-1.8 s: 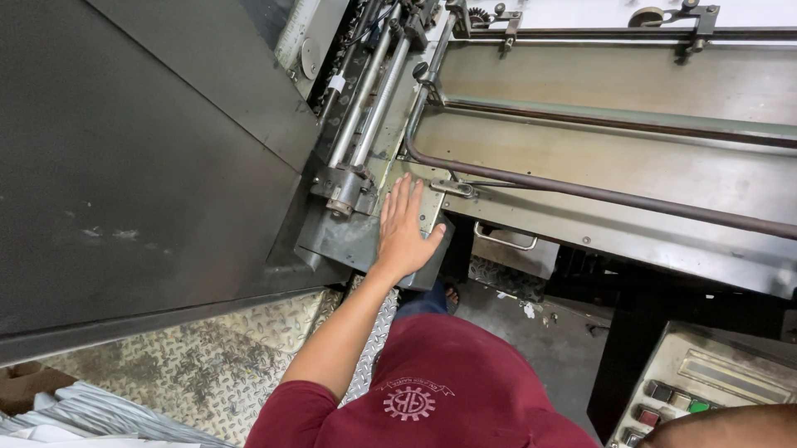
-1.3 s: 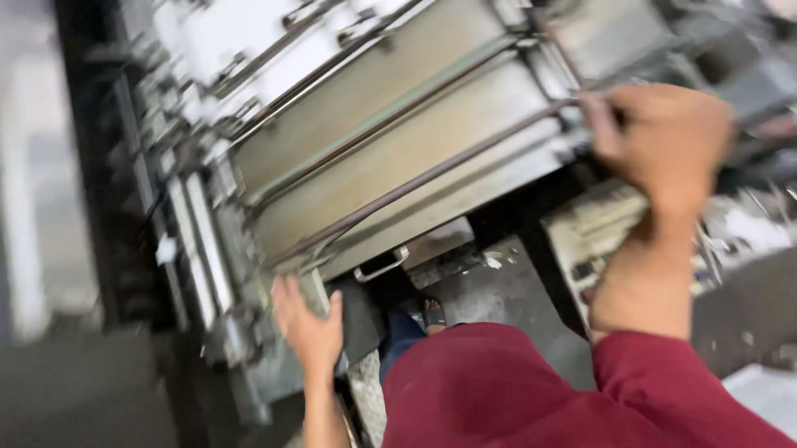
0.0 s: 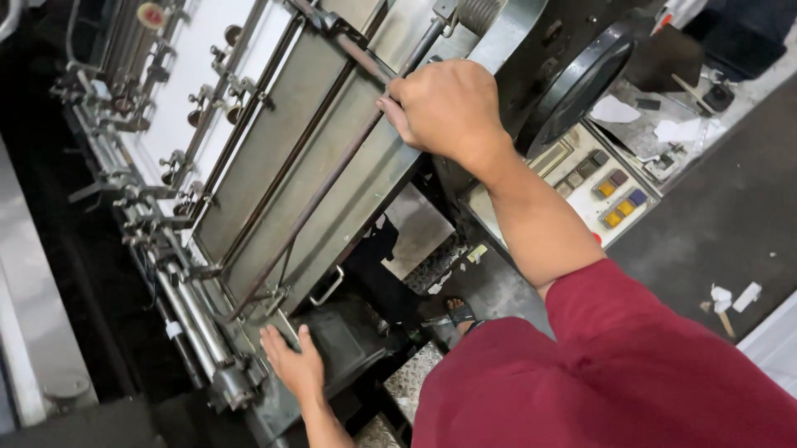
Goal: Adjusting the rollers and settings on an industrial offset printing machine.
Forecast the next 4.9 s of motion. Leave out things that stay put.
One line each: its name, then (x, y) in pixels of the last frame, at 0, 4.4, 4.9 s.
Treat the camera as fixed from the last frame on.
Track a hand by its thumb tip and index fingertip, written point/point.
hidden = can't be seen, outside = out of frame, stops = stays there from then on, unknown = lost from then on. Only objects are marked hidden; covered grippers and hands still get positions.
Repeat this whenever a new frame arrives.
left hand: (303, 328)/(268, 326) (217, 395)/(213, 401) (223, 381)/(223, 387)

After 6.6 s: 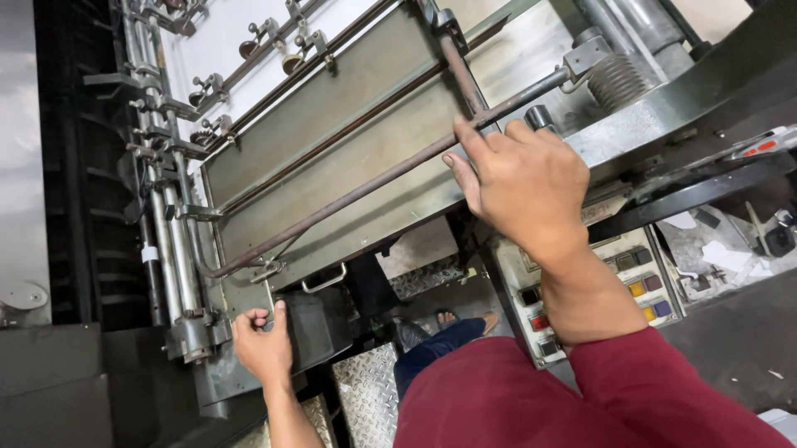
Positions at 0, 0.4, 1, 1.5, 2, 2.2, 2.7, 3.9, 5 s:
right hand: (449, 156)/(459, 106) (451, 160)/(462, 110) (446, 161)/(456, 119) (445, 158)/(479, 163) (446, 163)/(480, 169) (451, 165)/(487, 169) (476, 168)/(493, 163) (471, 166)/(487, 160) (482, 165)/(499, 162)

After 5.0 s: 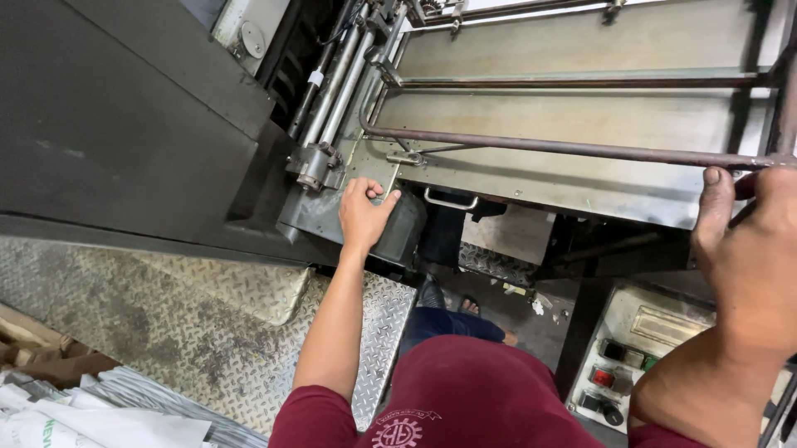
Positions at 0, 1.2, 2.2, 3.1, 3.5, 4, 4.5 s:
right hand: (723, 200)/(740, 209) (727, 167)/(763, 197) (723, 171)/(764, 209) (720, 176)/(762, 208) (711, 198)/(731, 210) (710, 192)/(728, 201) (714, 192)/(733, 198)

